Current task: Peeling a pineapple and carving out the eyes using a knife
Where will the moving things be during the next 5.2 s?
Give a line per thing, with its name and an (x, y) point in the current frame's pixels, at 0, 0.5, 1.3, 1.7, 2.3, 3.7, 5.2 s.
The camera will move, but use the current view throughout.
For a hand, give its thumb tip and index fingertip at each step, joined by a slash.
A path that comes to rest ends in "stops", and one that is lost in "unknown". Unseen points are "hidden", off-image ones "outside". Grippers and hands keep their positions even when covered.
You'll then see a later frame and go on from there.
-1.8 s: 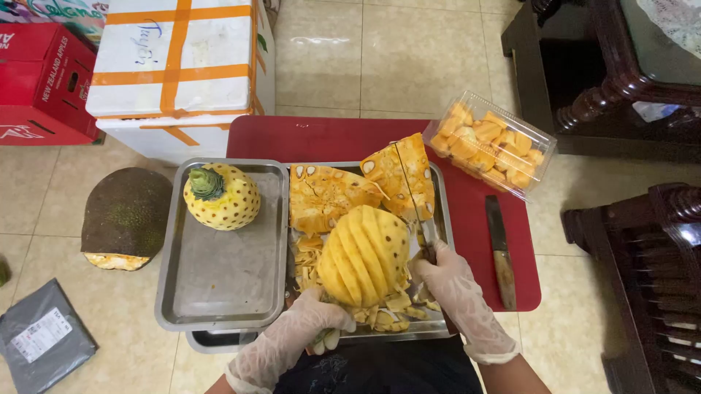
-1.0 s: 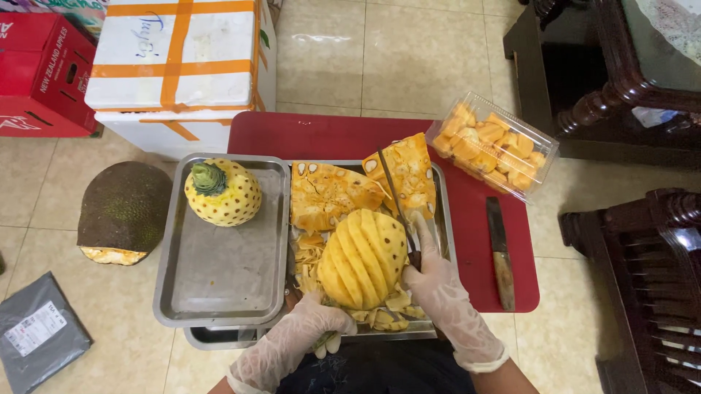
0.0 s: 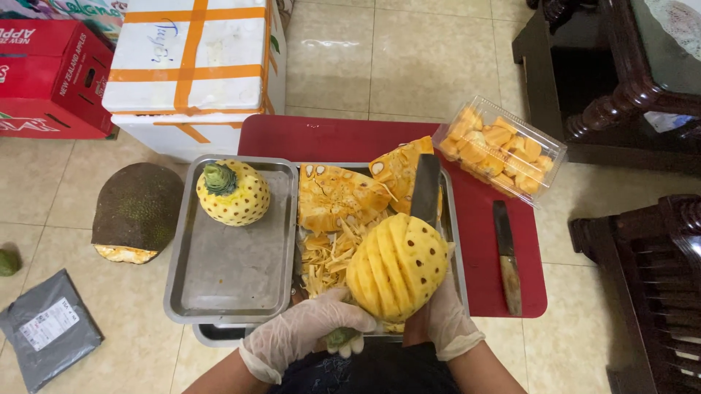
peeled pineapple with spiral grooves: (396, 267) (395, 240) (378, 207) (377, 213) (374, 218) (381, 219) (373, 215)
large dark knife with brown wooden handle: (423, 210) (443, 207) (390, 283) (392, 285) (388, 289) (404, 279) (434, 253)
left hand: (377, 327)/(380, 321) (381, 295)/(379, 261) (376, 265)/(374, 257) (376, 270)/(372, 269) (372, 279)/(367, 273) (382, 279)/(373, 271) (375, 279)/(370, 259)
right hand: (436, 239)/(398, 265) (460, 229)/(434, 278) (393, 314)/(395, 298) (396, 316)/(398, 297) (392, 320)/(395, 301) (417, 298)/(394, 337) (431, 277)/(419, 300)

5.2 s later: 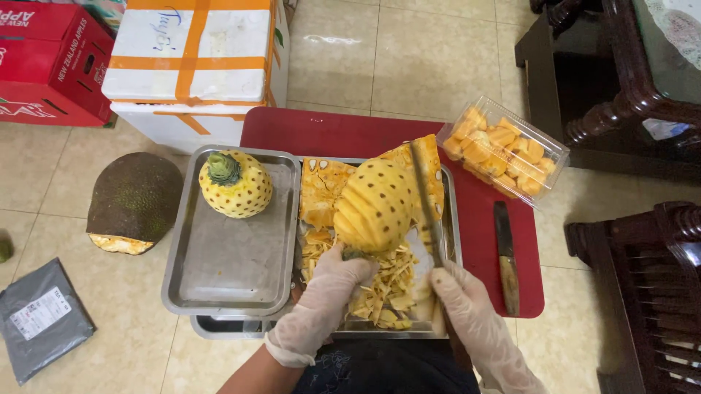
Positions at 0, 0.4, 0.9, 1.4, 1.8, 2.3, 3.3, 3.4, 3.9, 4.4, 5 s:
peeled pineapple with spiral grooves: (375, 207) (388, 204) (390, 207) (386, 204) (393, 215) (395, 216) (386, 199) (385, 200) (388, 196) (391, 184) (390, 187)
large dark knife with brown wooden handle: (435, 246) (396, 274) (397, 275) (401, 259) (414, 264) (415, 266) (425, 257) (408, 265) (409, 263) (427, 235) (419, 236)
left hand: (375, 270)/(371, 251) (373, 270)/(375, 264) (378, 272)/(373, 272) (389, 268)/(381, 273) (383, 276)/(395, 280) (383, 281)/(393, 286) (384, 264)/(375, 253) (383, 264)/(373, 251) (385, 258)/(379, 239) (387, 247)/(382, 219) (383, 251)/(375, 238)
right hand: (432, 269)/(419, 292) (402, 305)/(408, 296) (400, 303)/(400, 298) (403, 300)/(390, 307) (430, 286)/(402, 331) (431, 289)/(404, 331) (422, 287)/(412, 302) (411, 290)/(426, 312) (412, 289)/(416, 296) (434, 255)/(416, 288) (433, 247)/(409, 293)

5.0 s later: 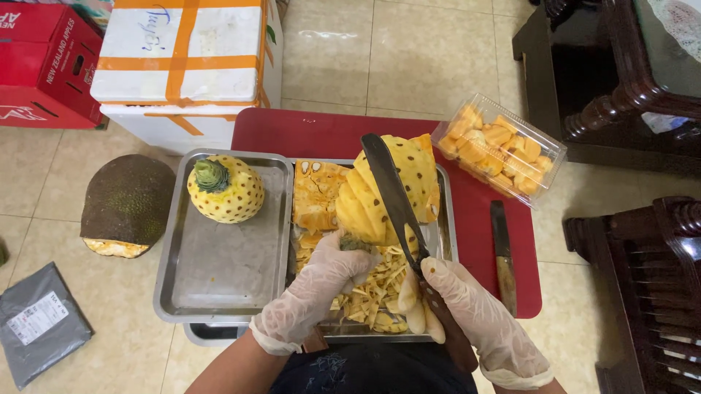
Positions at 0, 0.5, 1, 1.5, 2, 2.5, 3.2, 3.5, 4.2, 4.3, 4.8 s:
peeled pineapple with spiral grooves: (383, 192) (380, 198) (362, 175) (366, 172) (373, 179) (377, 185) (380, 193) (380, 194) (391, 209) (386, 206) (374, 189)
large dark knife with brown wooden handle: (413, 245) (396, 233) (418, 243) (394, 238) (391, 235) (395, 230) (417, 245) (414, 247) (412, 228) (421, 235) (409, 254)
left hand: (377, 258)/(370, 244) (375, 263)/(373, 249) (360, 242)/(353, 231) (360, 241)/(371, 241) (360, 257)/(369, 249) (373, 248)/(365, 243) (363, 266)/(371, 248) (366, 267)/(372, 259) (375, 273)/(374, 251) (372, 269)/(368, 243) (360, 252)/(359, 231)
right hand: (427, 258)/(403, 304) (407, 238)/(387, 291) (410, 258)/(400, 251) (397, 260)/(389, 252) (395, 260)/(391, 259) (393, 249)/(388, 272) (434, 261)/(403, 308) (431, 263)/(403, 309) (421, 252)/(396, 291) (425, 259)/(403, 296) (414, 285)/(419, 289)

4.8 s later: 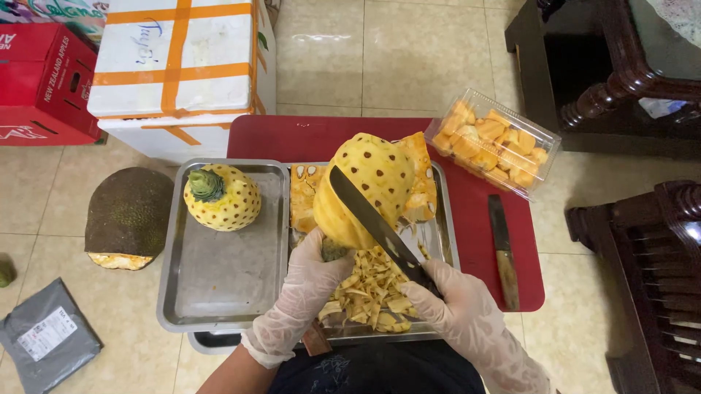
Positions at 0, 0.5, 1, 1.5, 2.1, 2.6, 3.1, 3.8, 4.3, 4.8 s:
peeled pineapple with spiral grooves: (364, 190) (363, 194) (370, 202) (373, 204) (372, 205) (374, 209) (381, 216) (373, 211) (350, 199) (362, 210)
large dark knife with brown wooden handle: (401, 254) (395, 249) (393, 238) (388, 237) (413, 243) (404, 239) (409, 236) (410, 230) (392, 243) (387, 223)
left hand: (353, 254)/(352, 233) (340, 267)/(346, 234) (349, 265)/(344, 237) (355, 271)/(357, 246) (360, 267)/(359, 241) (355, 274)/(355, 247) (357, 278)/(361, 248) (346, 262)/(340, 245) (326, 248)/(316, 225) (335, 255)/(324, 235)
right hand: (406, 284)/(413, 288) (397, 277)/(418, 294) (396, 274)/(394, 274) (382, 273)/(390, 274) (430, 256)/(399, 303) (419, 255)/(390, 299) (415, 249)/(383, 292) (420, 247)/(393, 286) (392, 270)/(386, 252) (380, 247)/(378, 256)

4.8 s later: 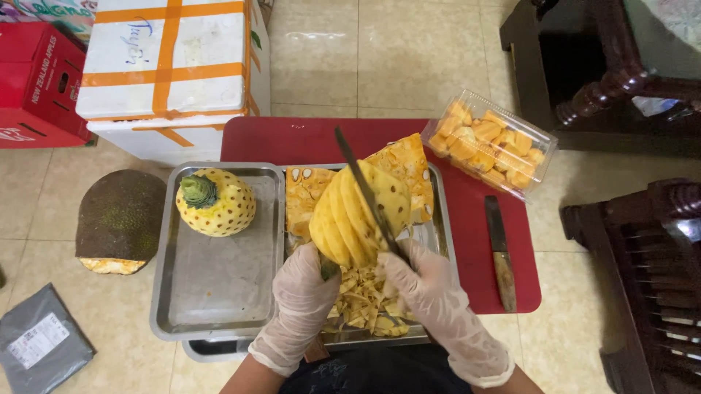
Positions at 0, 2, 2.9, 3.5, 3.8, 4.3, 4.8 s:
peeled pineapple with spiral grooves: (359, 214) (346, 204) (317, 189) (404, 227) (400, 225) (353, 186) (338, 193)
large dark knife with brown wooden handle: (386, 230) (410, 240) (399, 297) (433, 211) (447, 211) (387, 253) (378, 260)
left hand: (332, 260)/(321, 241) (326, 259)/(321, 235) (319, 245)/(301, 224) (383, 285)/(372, 252) (393, 280)/(342, 184) (366, 244)/(316, 184) (343, 255)/(296, 185)
right hand: (379, 254)/(377, 263) (409, 270)/(396, 295) (418, 322)/(420, 357) (432, 198)/(399, 225) (434, 202)/(407, 228) (399, 287)/(396, 270) (389, 293)/(388, 271)

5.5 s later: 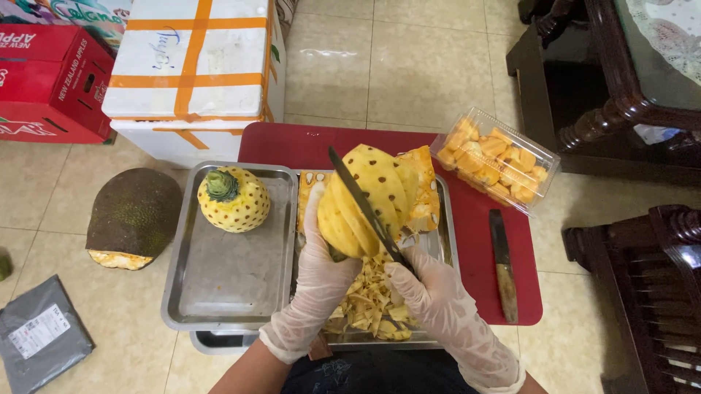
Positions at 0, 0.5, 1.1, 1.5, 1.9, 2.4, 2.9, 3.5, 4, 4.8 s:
peeled pineapple with spiral grooves: (366, 200) (367, 204) (368, 207) (368, 210) (374, 217) (374, 206) (366, 205) (371, 211) stops
large dark knife with brown wooden handle: (384, 239) (413, 245) (405, 249) (400, 242) (400, 229) (417, 247) (399, 256) (391, 230) (390, 231) (409, 242)
left hand: (368, 249)/(315, 188) (359, 262)/(335, 193) (363, 261)/(335, 194) (358, 265)/(336, 194) (359, 271)/(336, 197) (345, 259)/(323, 189) (342, 257)/(312, 190) (338, 262)/(319, 194) (345, 260)/(324, 194) (348, 263)/(324, 193)
right hand: (388, 264)/(387, 249) (431, 264)/(400, 305) (421, 264)/(397, 307) (412, 258)/(393, 303) (408, 243)/(390, 291) (418, 279)/(414, 279) (400, 283)/(397, 279) (391, 256)/(387, 268) (388, 257)/(385, 262) (423, 244)/(393, 294)

